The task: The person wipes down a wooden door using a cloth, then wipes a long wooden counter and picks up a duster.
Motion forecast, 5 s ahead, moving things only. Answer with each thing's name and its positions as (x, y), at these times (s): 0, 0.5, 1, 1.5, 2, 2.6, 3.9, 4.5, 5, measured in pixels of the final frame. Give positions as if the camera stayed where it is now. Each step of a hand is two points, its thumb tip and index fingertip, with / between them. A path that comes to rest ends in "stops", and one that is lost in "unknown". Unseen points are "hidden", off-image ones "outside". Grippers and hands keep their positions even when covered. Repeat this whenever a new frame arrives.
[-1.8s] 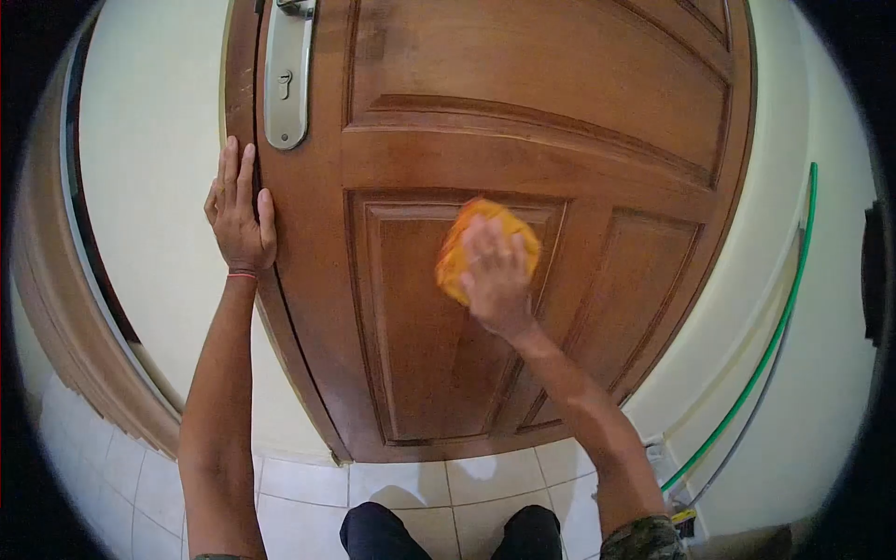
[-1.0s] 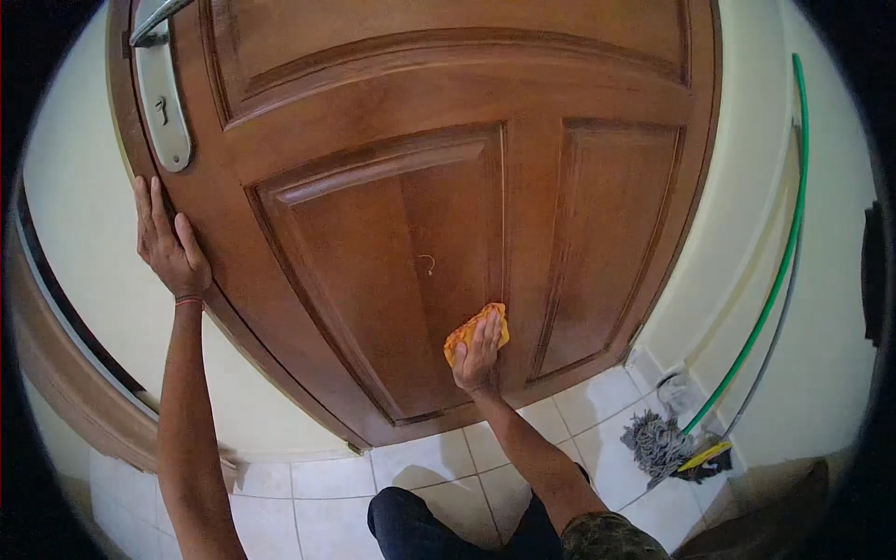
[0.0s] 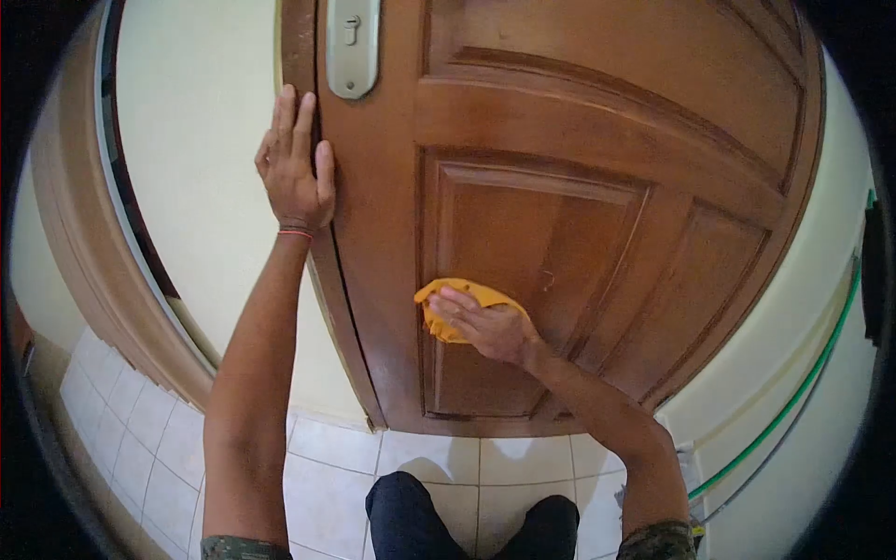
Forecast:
orange cleaning cloth: (462, 307) (468, 193) (388, 157) (376, 263) (372, 314) (363, 322) (389, 354) (386, 374) (415, 415)
left hand: (321, 141)/(309, 94) (309, 142)/(306, 96) (302, 176)/(296, 135) (510, 519)/(512, 495) (518, 502)/(513, 479) (517, 506)/(512, 484) stops
right hand: (465, 323)/(441, 305) (461, 219)/(442, 175) (385, 181)/(358, 139) (380, 278)/(351, 252) (373, 315)/(345, 300) (362, 340)/(336, 325) (385, 366)/(361, 350) (387, 387)/(369, 373) (415, 427)/(397, 417)

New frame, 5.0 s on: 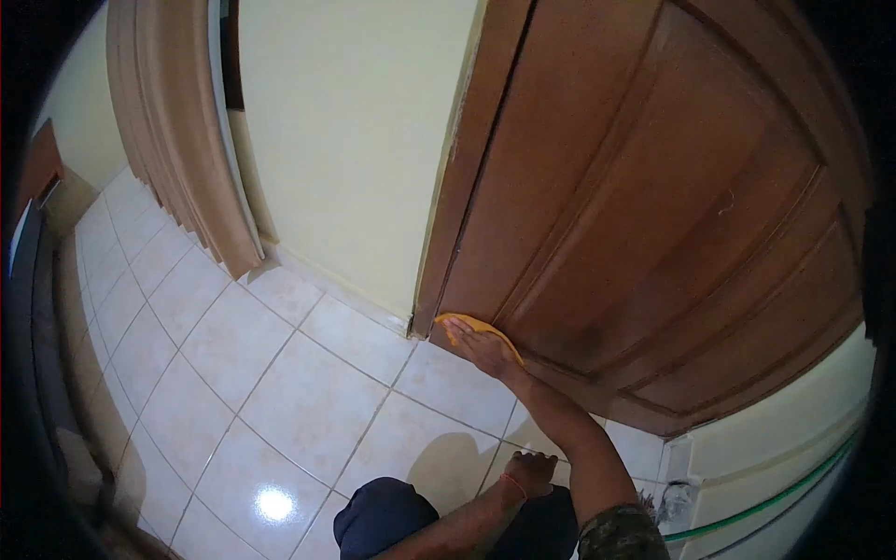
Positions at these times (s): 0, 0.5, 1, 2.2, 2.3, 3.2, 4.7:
orange cleaning cloth: (473, 332) (443, 283) (462, 329) (589, 389) (591, 390) (552, 358) (537, 315)
left hand: (552, 489)/(551, 460) (543, 486)/(544, 469) (542, 487)/(543, 461) (547, 504)/(550, 478) (548, 507)/(551, 480) (551, 510)/(556, 482) (551, 388)/(555, 377)
right hand: (467, 346)/(451, 326) (441, 295)/(428, 267) (466, 343)/(447, 325) (578, 400)/(570, 385) (585, 402)/(575, 386) (558, 374)/(554, 352) (562, 316)/(560, 306)

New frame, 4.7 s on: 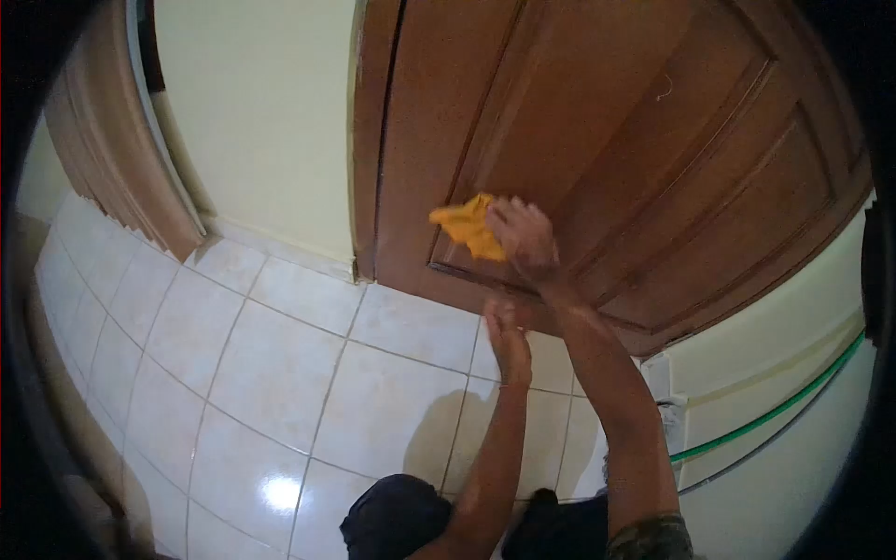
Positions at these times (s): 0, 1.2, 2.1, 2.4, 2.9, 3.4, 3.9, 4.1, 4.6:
orange cleaning cloth: (473, 227) (398, 280) (481, 298) (438, 291) (440, 296) (492, 294) (496, 302) (541, 317) (504, 316)
left hand: (504, 306)/(507, 295) (407, 263)/(388, 263) (524, 296)/(483, 293) (459, 274)/(427, 277) (448, 276)/(436, 280) (528, 292)/(491, 283) (485, 323)/(506, 315) (524, 337)/(545, 326) (490, 330)/(506, 324)

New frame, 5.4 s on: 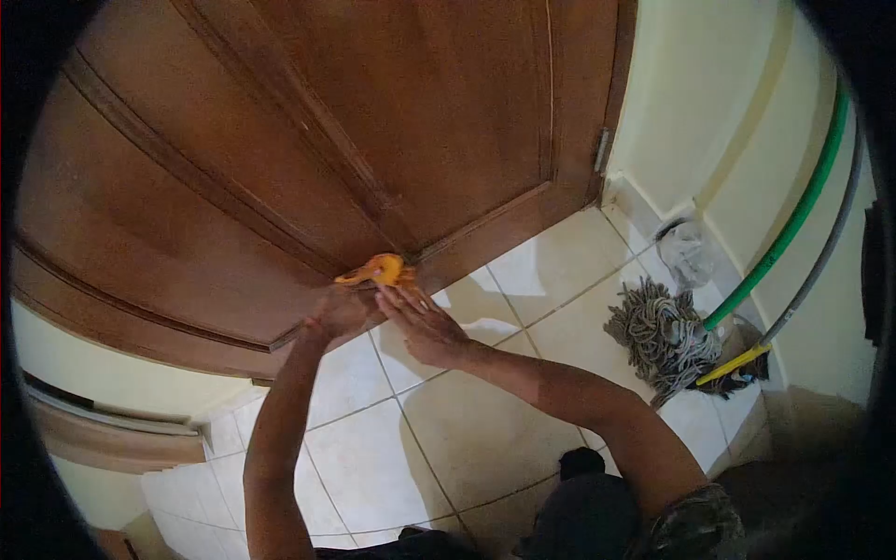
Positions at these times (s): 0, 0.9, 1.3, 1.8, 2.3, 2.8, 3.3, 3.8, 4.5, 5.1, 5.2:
orange cleaning cloth: (381, 273) (417, 272) (455, 266) (494, 227) (583, 198) (483, 273) (570, 208) (594, 130) (585, 176) (422, 301) (392, 304)
left hand: (376, 303)/(387, 283) (224, 277)/(162, 260) (236, 271)/(164, 256) stops
right hand: (407, 332)/(382, 293) (418, 313)/(419, 277) (430, 244)/(460, 251) (461, 227)/(497, 217) (557, 185)/(568, 184) (466, 257)/(463, 261) (572, 184)/(550, 191) (545, 140)/(549, 133) (554, 178)/(577, 169) (428, 264)/(415, 285) (423, 253)/(408, 277)

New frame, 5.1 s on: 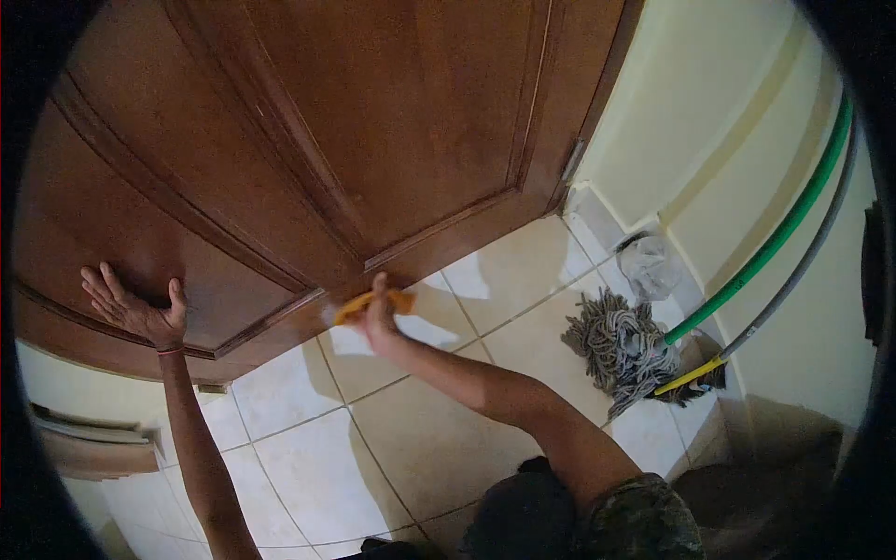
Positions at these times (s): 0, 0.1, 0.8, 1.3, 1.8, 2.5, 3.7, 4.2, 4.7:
orange cleaning cloth: (372, 305) (342, 309) (433, 244) (423, 392) (635, 539) hidden hidden hidden hidden
right hand: (382, 268)/(367, 289) (378, 258)/(360, 281) (364, 261)/(391, 258) (425, 395)/(425, 383) outside unknown

